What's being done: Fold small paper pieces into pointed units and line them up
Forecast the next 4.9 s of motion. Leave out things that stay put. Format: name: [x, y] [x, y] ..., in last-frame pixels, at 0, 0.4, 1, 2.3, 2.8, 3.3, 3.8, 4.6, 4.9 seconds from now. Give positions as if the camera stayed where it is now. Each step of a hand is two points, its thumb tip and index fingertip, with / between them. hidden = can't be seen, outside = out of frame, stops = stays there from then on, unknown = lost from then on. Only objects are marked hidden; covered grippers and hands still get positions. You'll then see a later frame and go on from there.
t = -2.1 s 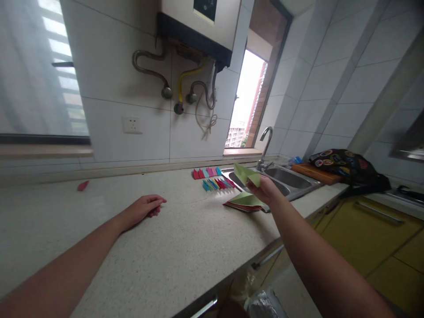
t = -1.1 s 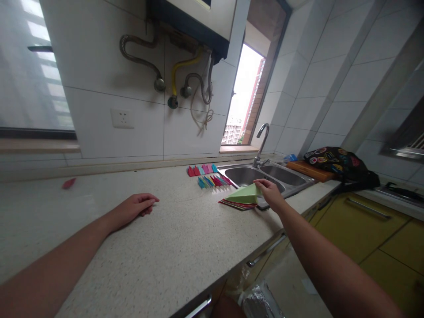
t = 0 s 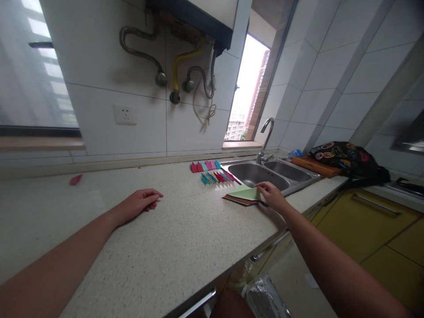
small red folded paper piece: [76, 179] [76, 179] [76, 179] [78, 175] [99, 178] [149, 184] [143, 184] [146, 178] [142, 180]
left hand: [160, 197]/[162, 198] [160, 197]/[162, 198] [149, 187]/[151, 191] [83, 179]/[73, 174] [94, 182]/[97, 178] [144, 187]/[145, 185] [141, 186]/[142, 183] [132, 181]/[141, 182] [136, 184]/[141, 183]
right hand: [258, 188]/[256, 187] [253, 180]/[249, 177] [152, 188]/[150, 186] [156, 189]/[153, 189] [156, 190]/[153, 190] [159, 178]/[156, 178] [151, 186]/[150, 187] [150, 187]/[150, 182] [151, 187]/[152, 181]

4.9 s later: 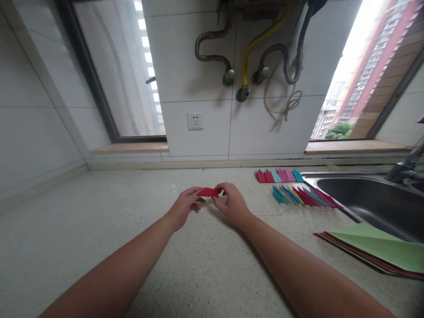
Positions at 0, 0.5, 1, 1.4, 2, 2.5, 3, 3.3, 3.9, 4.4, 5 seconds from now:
small red folded paper piece: [208, 192] [209, 192] [209, 194] [209, 193] [209, 192] [207, 192] [210, 193] [208, 194] [210, 197] [206, 201] [210, 197]
left hand: [202, 193]/[206, 191] [202, 192]/[205, 193] [203, 196]/[206, 193] [206, 196]/[207, 193] [205, 196]/[205, 189] [204, 196]/[204, 187] [204, 196]/[206, 191] [205, 197]/[206, 191] [207, 196]/[207, 193] [208, 198]/[202, 199] [208, 197]/[206, 195]
right hand: [216, 198]/[216, 191] [218, 199]/[217, 194] [216, 200]/[216, 196] [219, 199]/[217, 195] [214, 202]/[214, 191] [217, 197]/[216, 193] [212, 198]/[212, 193] [214, 199]/[214, 198] [212, 196]/[212, 201] [210, 201]/[212, 205] [212, 195]/[213, 200]

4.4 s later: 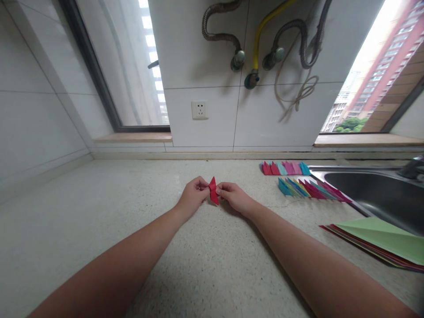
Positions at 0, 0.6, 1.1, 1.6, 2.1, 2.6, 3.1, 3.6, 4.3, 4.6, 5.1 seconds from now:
left hand: [213, 189]/[207, 189] [213, 188]/[211, 186] [213, 190]/[214, 186] [212, 190]/[213, 189] [215, 192]/[215, 191] [213, 192]/[216, 190] [215, 193]/[213, 191] stops

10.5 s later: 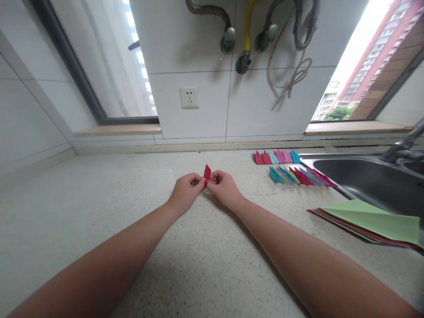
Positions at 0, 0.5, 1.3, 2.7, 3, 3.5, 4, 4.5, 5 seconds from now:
small red folded paper piece: [207, 175] [207, 174] [204, 177] [208, 165] [208, 168] [213, 165] [260, 172] [273, 174] [273, 177]
left hand: [206, 180]/[205, 184] [204, 177]/[204, 181] [202, 176]/[201, 176] [196, 170]/[197, 173] [196, 171]/[197, 174] [196, 173]/[197, 175] [201, 177]/[201, 179] [203, 179]/[204, 182] [205, 181]/[205, 184]
right hand: [206, 184]/[207, 181] [208, 178]/[209, 177] [203, 183]/[203, 182] [212, 183]/[212, 186] [213, 187]/[213, 191] [233, 175]/[237, 176] [270, 184]/[272, 186] [279, 183]/[283, 186] [281, 183]/[286, 186]

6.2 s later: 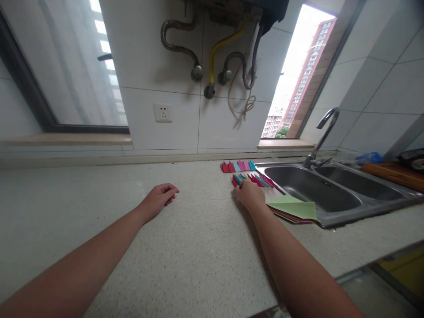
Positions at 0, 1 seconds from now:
right hand: [238, 186]/[243, 189] [217, 194]/[218, 191]

